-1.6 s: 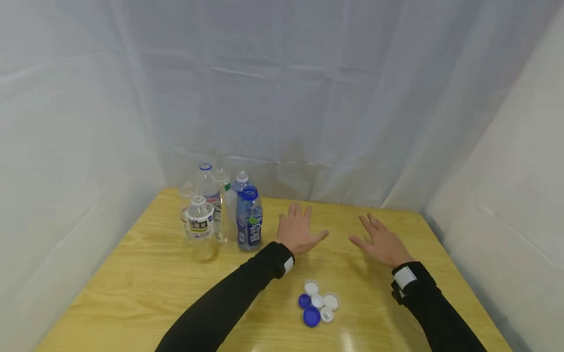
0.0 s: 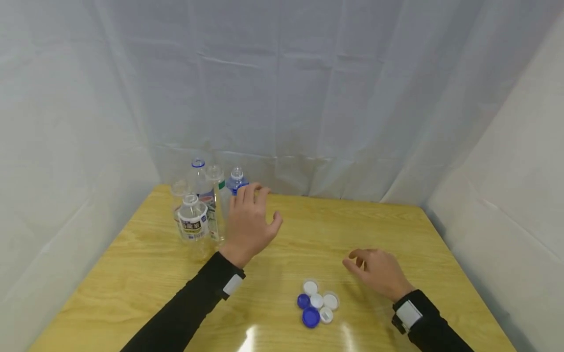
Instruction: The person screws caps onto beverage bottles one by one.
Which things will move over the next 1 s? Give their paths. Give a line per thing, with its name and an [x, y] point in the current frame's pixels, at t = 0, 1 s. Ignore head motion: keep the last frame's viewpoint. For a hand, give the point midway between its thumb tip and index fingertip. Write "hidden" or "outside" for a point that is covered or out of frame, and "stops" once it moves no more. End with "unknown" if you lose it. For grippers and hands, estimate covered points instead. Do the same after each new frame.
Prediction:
left hand: [266, 200] [246, 195]

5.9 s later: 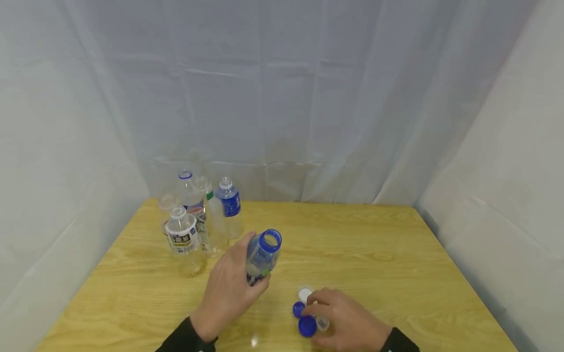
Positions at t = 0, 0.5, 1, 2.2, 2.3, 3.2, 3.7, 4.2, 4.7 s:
wide-mouth blue bottle with dark blue label: [262, 259] [265, 262] [265, 266] [264, 268] [265, 268] [271, 274] [274, 277] [277, 281] [280, 284]
large blue bottle cap: [308, 327] [308, 328] [308, 328] [309, 328] [309, 327] [315, 296] [323, 276] [317, 272] [308, 271]
left hand: [255, 253] [258, 256] [259, 259] [258, 262] [258, 263] [264, 269] [266, 272] [270, 274] [275, 277]
right hand: [299, 322] [292, 333] [292, 326] [292, 323] [292, 321] [294, 297] [310, 278] [307, 278] [297, 275]

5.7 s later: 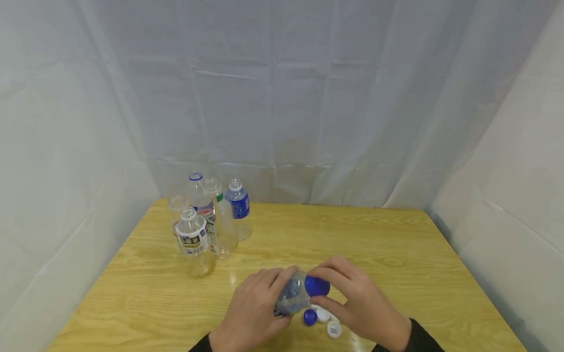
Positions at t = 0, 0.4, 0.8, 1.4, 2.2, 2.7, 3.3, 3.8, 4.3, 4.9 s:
right hand: [300, 286] [302, 289] [303, 286] [307, 281] [309, 284] [308, 284] [307, 285] [306, 282] [309, 279] [305, 275]

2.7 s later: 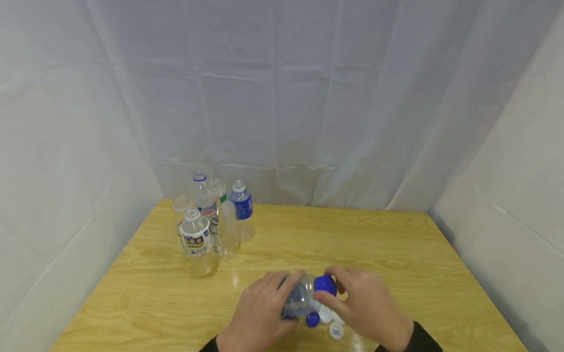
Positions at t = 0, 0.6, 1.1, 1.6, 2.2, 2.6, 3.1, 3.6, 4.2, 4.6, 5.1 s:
wide-mouth blue bottle with dark blue label: [298, 295] [297, 296] [297, 296] [299, 295] [298, 291] [311, 273] [356, 250] [384, 236] [397, 231] stops
large blue bottle cap: [324, 286] [324, 288] [324, 287] [326, 285] [324, 281] [347, 255] [380, 224] [404, 210] [414, 206] stops
left hand: [295, 291] [294, 291] [295, 291] [296, 288] [296, 285] [290, 280] [275, 279] [272, 284] stops
right hand: [311, 285] [310, 286] [309, 282] [311, 279] [308, 275] [329, 250] [363, 219] [388, 205] [397, 201] stops

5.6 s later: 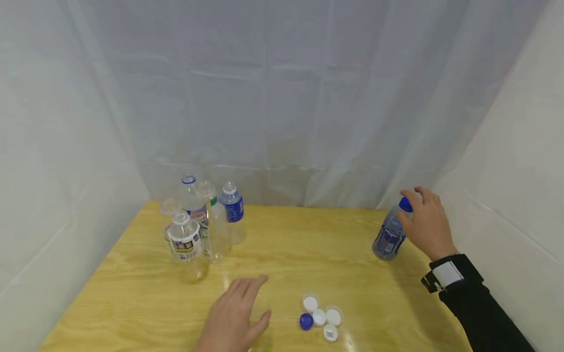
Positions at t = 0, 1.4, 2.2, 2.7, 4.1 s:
left hand: [263, 291] [264, 291] [261, 290] [255, 284] [180, 239]
right hand: [391, 201] [333, 249] [316, 281] [313, 286] [311, 291]

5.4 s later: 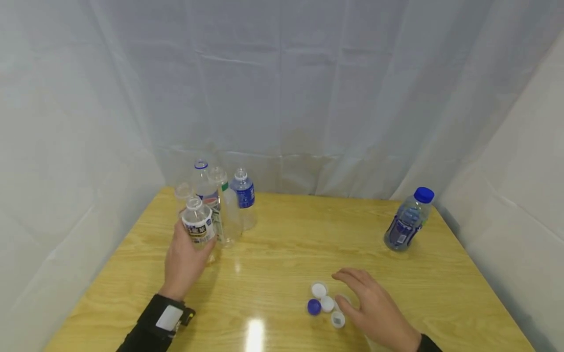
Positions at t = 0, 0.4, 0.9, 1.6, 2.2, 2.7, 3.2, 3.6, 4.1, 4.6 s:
clear bottle with white and yellow label: [200, 232] [202, 231] [214, 234] [233, 244] [253, 259] [262, 268] [264, 272] [267, 278] stops
left hand: [195, 223] [196, 223] [212, 228] [231, 239] [250, 253] [259, 262] [261, 265] [263, 272] stops
right hand: [325, 282] [324, 283] [327, 281] [327, 286] [327, 297] [325, 307] [323, 321] stops

